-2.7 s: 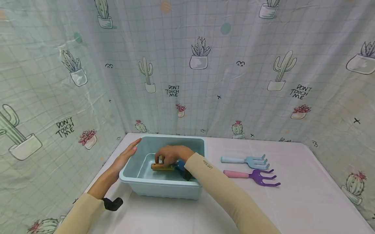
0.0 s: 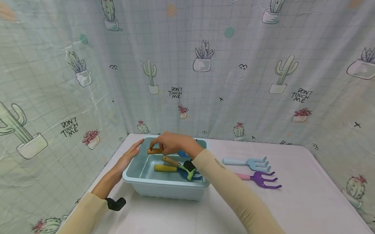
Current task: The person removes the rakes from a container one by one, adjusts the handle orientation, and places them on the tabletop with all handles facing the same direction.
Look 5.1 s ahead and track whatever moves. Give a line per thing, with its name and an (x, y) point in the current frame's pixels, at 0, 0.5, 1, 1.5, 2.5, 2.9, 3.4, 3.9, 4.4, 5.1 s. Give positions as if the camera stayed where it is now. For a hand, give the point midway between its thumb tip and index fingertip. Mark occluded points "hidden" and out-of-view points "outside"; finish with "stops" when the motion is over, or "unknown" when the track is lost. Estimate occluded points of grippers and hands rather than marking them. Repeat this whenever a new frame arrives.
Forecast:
blue rake with brown wooden handle: (172, 152) (177, 148) (189, 145) (207, 147) (251, 166) (259, 184) (258, 196) stops
right hand: (155, 153) (159, 148) (171, 145) (187, 146) (230, 166) (238, 182) (237, 192) (236, 195) (237, 195) (235, 191)

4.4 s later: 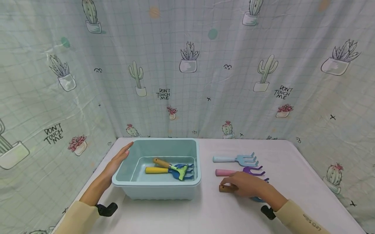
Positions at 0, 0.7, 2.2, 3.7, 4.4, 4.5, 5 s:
right hand: (227, 190) (225, 187) (204, 160) (155, 156) (153, 161) (153, 161) (156, 162)

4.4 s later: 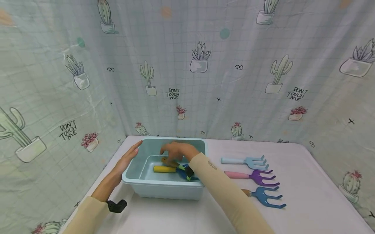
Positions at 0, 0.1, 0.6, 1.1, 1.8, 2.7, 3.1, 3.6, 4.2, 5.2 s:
green rake with wooden handle: (178, 166) (178, 166) (178, 166) (177, 165) (177, 165) (176, 165) (175, 164) (174, 163) (173, 161) (173, 155)
right hand: (162, 160) (162, 161) (165, 161) (166, 163) (167, 165) (166, 163) (165, 163) (163, 162) (161, 159) (157, 153)

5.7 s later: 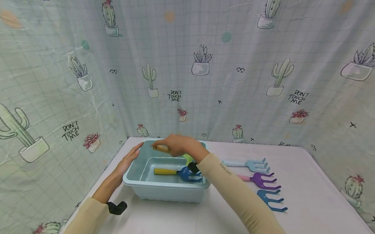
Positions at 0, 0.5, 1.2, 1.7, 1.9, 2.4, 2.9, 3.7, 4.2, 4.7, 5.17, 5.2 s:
green rake with wooden handle: (176, 153) (179, 148) (196, 139) (221, 138) (231, 137) (248, 143) (268, 151) (299, 168) (298, 173) stops
right hand: (159, 151) (161, 146) (176, 135) (201, 132) (211, 133) (229, 138) (250, 149) (287, 167) (286, 172) stops

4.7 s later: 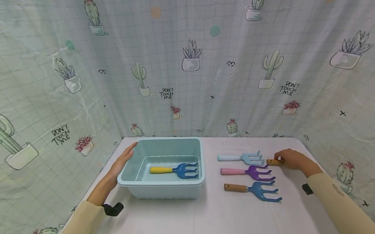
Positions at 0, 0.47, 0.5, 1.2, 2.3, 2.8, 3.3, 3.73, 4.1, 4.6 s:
right hand: (278, 164) (279, 165) (279, 165) (271, 154) (213, 137) (183, 140) (163, 152) (157, 161) (155, 163) (156, 167)

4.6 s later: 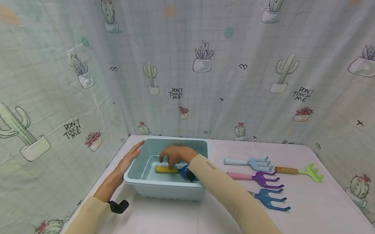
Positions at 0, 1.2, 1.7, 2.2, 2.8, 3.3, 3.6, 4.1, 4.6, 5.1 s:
blue rake with yellow handle: (179, 170) (179, 170) (179, 170) (179, 170) (179, 169) (176, 167) (174, 165) (171, 160) (172, 155) (176, 150)
right hand: (163, 167) (170, 172) (169, 171) (169, 170) (168, 170) (165, 166) (163, 165) (160, 161) (160, 155) (164, 150)

